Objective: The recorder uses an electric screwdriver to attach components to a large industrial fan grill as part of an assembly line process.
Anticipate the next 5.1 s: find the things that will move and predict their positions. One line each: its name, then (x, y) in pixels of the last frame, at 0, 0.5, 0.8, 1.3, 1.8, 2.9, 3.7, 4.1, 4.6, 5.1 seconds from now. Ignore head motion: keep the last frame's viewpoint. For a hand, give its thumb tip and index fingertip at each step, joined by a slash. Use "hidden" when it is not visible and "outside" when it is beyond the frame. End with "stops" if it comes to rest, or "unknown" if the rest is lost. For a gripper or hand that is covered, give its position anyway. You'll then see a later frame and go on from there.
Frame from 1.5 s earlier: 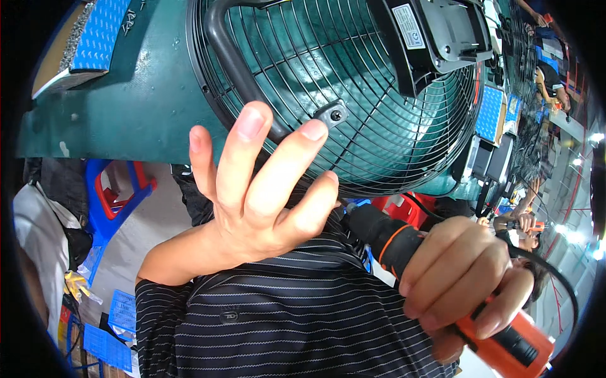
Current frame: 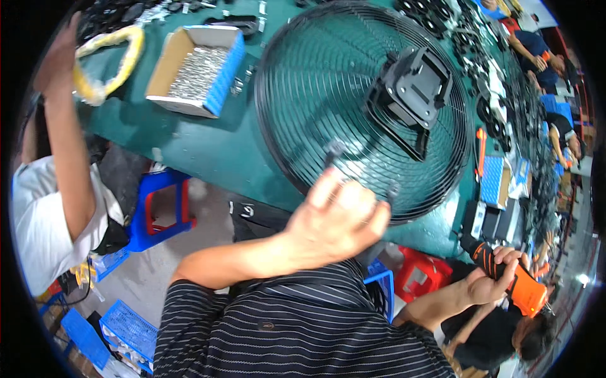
orange and black electric screwdriver: (502, 272) (489, 236) (493, 228) (491, 238) (491, 259) (445, 282) (430, 283) (412, 266) (389, 254) (393, 262)
black fan grill with motor and rim: (365, 112) (366, 107) (366, 107) (366, 107) (366, 107) (366, 107) (366, 107) (366, 107) (343, 141) (348, 139)
small silver screw: hidden hidden hidden hidden hidden (336, 260) (342, 236) (332, 207) (323, 203) (320, 205)
left hand: (366, 223)/(380, 209) (211, 96)/(202, 86) (200, 85)/(202, 82) (206, 77)/(209, 76) (206, 70)/(204, 63) (324, 260)/(340, 244) (326, 246)/(316, 222) (326, 227)/(311, 213) (307, 211)/(294, 171) (306, 217)/(295, 176)
right hand: (515, 262)/(522, 252) (491, 217)/(495, 217) (490, 211)/(492, 214) (492, 220)/(497, 224) (517, 265)/(526, 247) (497, 304)/(510, 257) (451, 337)/(482, 293) (412, 332)/(451, 280) (386, 311)/(432, 271) (371, 318)/(395, 296)

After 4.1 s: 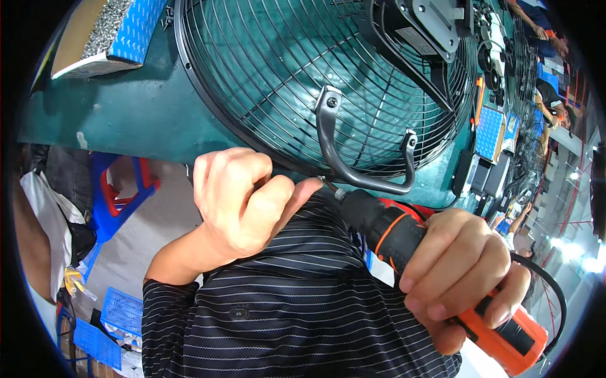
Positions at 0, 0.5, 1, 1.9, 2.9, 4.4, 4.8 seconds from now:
orange and black electric screwdriver: (440, 274) (419, 269) (424, 280) (456, 180) (485, 230) (487, 257) (480, 251)
black fan grill with motor and rim: (331, 61) (327, 71) (332, 69) (375, 39) (398, 48) stops
small silver screw: (322, 179) (306, 171) (301, 175) hidden hidden hidden hidden
small silver screw: hidden hidden hidden hidden hidden (361, 203) (348, 215)
left hand: (306, 187)/(286, 181) (280, 170)/(256, 121) (279, 176)/(258, 128) (281, 60)/outside (103, 30)/(102, 27) (346, 214)/(361, 198) (338, 223)/(350, 215)
right hand: (433, 352)/(495, 317) (416, 354)/(489, 328) (391, 348)/(432, 346) (450, 172)/(449, 157) (482, 224)/(498, 209) (516, 264)/(529, 245) (509, 265)/(522, 230)

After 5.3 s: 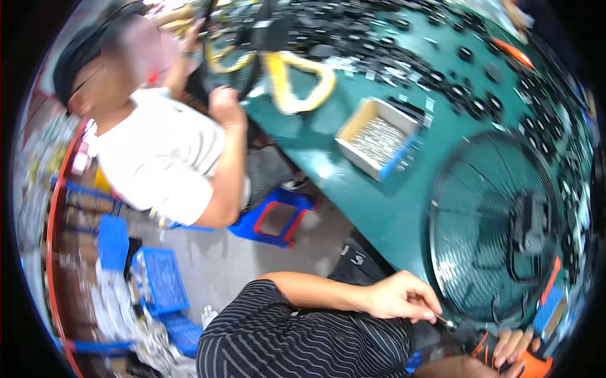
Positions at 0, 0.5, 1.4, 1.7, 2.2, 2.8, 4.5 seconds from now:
orange and black electric screwdriver: (502, 352) (501, 352) (477, 333) (480, 328) (488, 313) (480, 306) (494, 367)
black fan grill with motor and rim: (494, 227) (494, 227) (494, 227) (494, 227) (494, 227) (468, 240) (548, 205)
small silver screw: (437, 316) (432, 320) (443, 278) (443, 276) (443, 272) (439, 269) hidden
left hand: (427, 317)/(436, 314) (424, 323)/(433, 315) (423, 300)/(415, 280) (425, 299)/(416, 278) (422, 297)/(417, 274) (420, 289)/(445, 249) unknown
right hand: (524, 366)/(539, 344) (520, 365)/(536, 342) (459, 367)/(503, 332) (467, 356)/(505, 323) (475, 336)/(511, 304) (457, 322)/(481, 310) (497, 369)/(513, 355)

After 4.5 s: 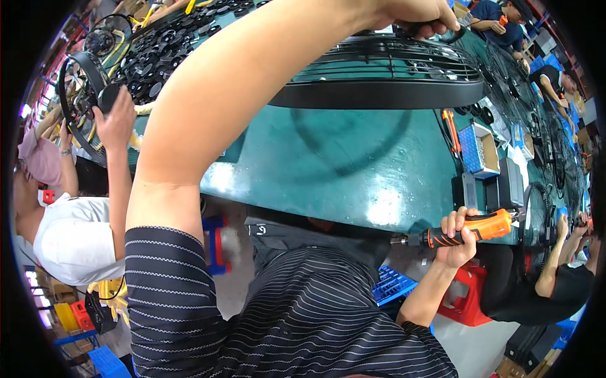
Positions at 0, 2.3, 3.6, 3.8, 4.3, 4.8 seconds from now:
orange and black electric screwdriver: (459, 232) (445, 180) stops
black fan grill with motor and rim: (369, 71) hidden (187, 53) stops
black plastic ring: hidden (398, 373) (546, 249) (439, 137) (349, 154) (337, 151)
left hand: (453, 28)/(445, 34) (264, 49)/(261, 32) (306, 186)/(308, 165) (264, 184)/(257, 161) (240, 175)/(241, 152) (234, 160)/(231, 141)
right hand: (465, 231)/(471, 210) (391, 369)/outside unknown

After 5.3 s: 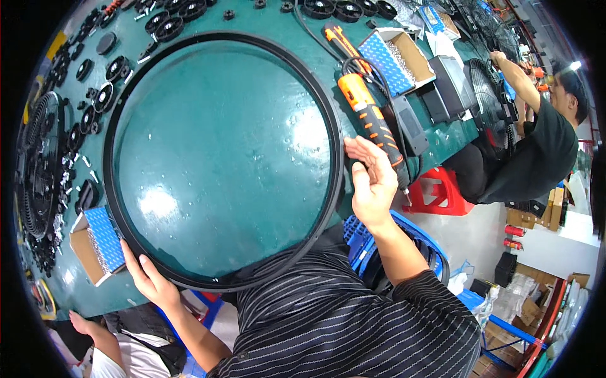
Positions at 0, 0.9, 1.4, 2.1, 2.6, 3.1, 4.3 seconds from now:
black plastic ring: (223, 161) (227, 158) (203, 150) (187, 145) (225, 139) (228, 153) (210, 130)
left hand: (139, 258)/(122, 241) (133, 263)/(122, 244) (85, 214)/(97, 190) (46, 215)/(58, 168) (110, 136)/(105, 124) (130, 180)/(109, 160) (83, 137)/(71, 128)
right hand: (356, 165)/(357, 139) (326, 66)/(332, 61) (340, 142)/(329, 147) (350, 165)/(330, 166) (308, 246)/(304, 236) (342, 106)/(345, 74) outside

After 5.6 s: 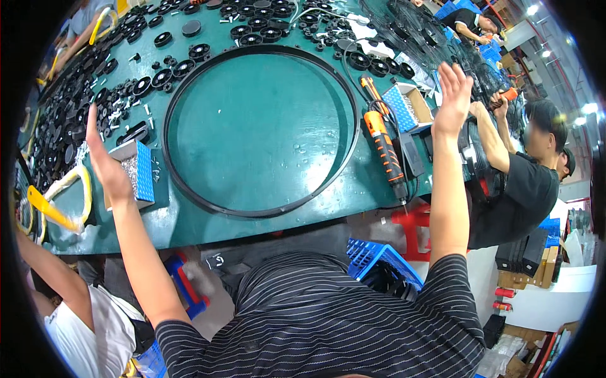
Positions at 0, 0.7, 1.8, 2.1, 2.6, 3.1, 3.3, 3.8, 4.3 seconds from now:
black wire fan grill with motor: hidden hidden (430, 26) (439, 17) outside (246, 125) (248, 134) (246, 122) (242, 127)
left hand: (85, 137)/(94, 105) (209, 219)/(190, 188) (224, 227)/(195, 195) (226, 204)/(203, 183) (204, 153)/(215, 76) (239, 311)/(209, 173) (234, 283)/(234, 155) (188, 216)/(159, 193) (193, 198)/(178, 177)
right hand: (470, 82)/(454, 65) (470, 318)/(468, 327) (424, 46)/(426, 44) (454, 27)/(464, 29) (522, 83)/(520, 86) (403, 188)/(466, 59) (371, 177)/(367, 39) (314, 109)/(256, 69) (310, 115)/(252, 82)

